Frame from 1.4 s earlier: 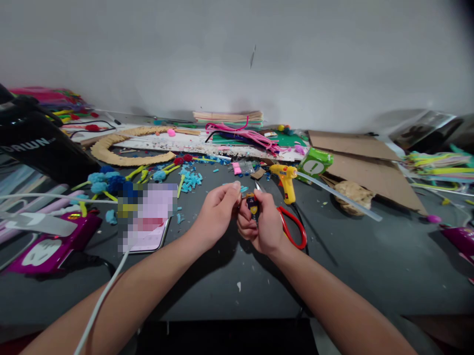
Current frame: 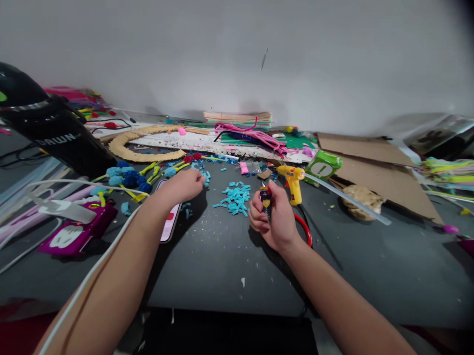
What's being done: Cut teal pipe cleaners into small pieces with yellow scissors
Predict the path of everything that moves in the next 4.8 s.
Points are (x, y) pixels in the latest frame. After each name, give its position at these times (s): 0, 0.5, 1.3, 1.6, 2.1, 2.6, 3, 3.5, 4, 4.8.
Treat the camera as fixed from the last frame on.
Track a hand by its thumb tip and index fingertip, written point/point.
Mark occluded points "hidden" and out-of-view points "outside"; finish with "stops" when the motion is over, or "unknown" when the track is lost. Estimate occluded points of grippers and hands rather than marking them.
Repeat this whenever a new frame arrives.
small teal pipe cleaner piece: (218, 205) (218, 205) (218, 205) (218, 205) (220, 205) (236, 188) (245, 191) (239, 183) (249, 186) (255, 189)
left hand: (205, 181)/(199, 188) (203, 180)/(196, 186) (197, 181)/(192, 183) (203, 181)/(193, 188) (218, 208)/(215, 205) (237, 191)/(232, 189) (243, 195)/(242, 196) (242, 181)/(234, 194) (250, 181)/(241, 197) (253, 187)/(251, 201)
right hand: (267, 180)/(262, 207) (267, 181)/(262, 209) (266, 180)/(260, 208) (264, 181)/(259, 209) (263, 180)/(258, 209) (259, 183)/(256, 211) (250, 190)/(255, 208) (250, 191)/(251, 201) (262, 187)/(256, 216) (263, 187)/(257, 213)

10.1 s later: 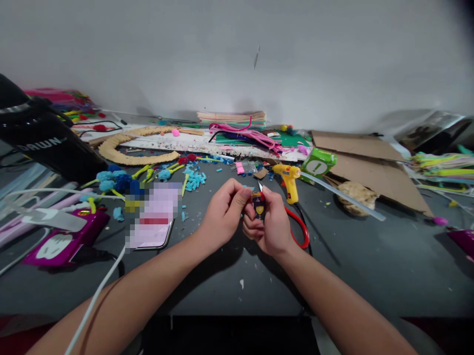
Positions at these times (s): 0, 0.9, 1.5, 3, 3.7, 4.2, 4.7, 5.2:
lighter with red button: (258, 207) (260, 207) (260, 207) (260, 208) (263, 195) (263, 194) (303, 207) (331, 221)
small teal pipe cleaner piece: (251, 189) (250, 188) (230, 178) hidden hidden hidden hidden hidden
left hand: (254, 189)/(247, 201) (250, 187)/(246, 201) (231, 173)/(225, 189) (205, 170)/(203, 169) (220, 194)/(223, 191) (221, 187)/(222, 189) (223, 180)/(223, 185) (224, 186)/(223, 192)
right hand: (260, 186)/(254, 215) (263, 183)/(255, 217) (262, 184)/(255, 216) (258, 186)/(253, 217) (255, 200)/(254, 192) (259, 194)/(262, 191) (301, 208)/(300, 209) (329, 225)/(329, 223)

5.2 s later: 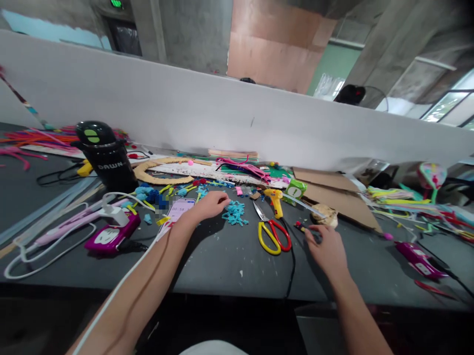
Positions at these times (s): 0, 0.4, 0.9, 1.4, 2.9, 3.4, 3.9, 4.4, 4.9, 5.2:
scissors with yellow and red handles: (268, 227) (268, 227) (268, 227) (264, 223) (257, 214) stops
small teal pipe cleaner piece: (231, 201) (236, 204) (232, 200) (239, 200) (228, 191) stops
left hand: (230, 200)/(228, 206) (236, 205)/(232, 211) (232, 198)/(231, 204) (237, 200)/(235, 202) (227, 194)/(227, 196) stops
right hand: (303, 230)/(305, 231) (237, 213)/(234, 203) (252, 203)/(254, 210) (269, 240)/(274, 234) (253, 221)/(262, 220) (253, 222)/(262, 222) stops

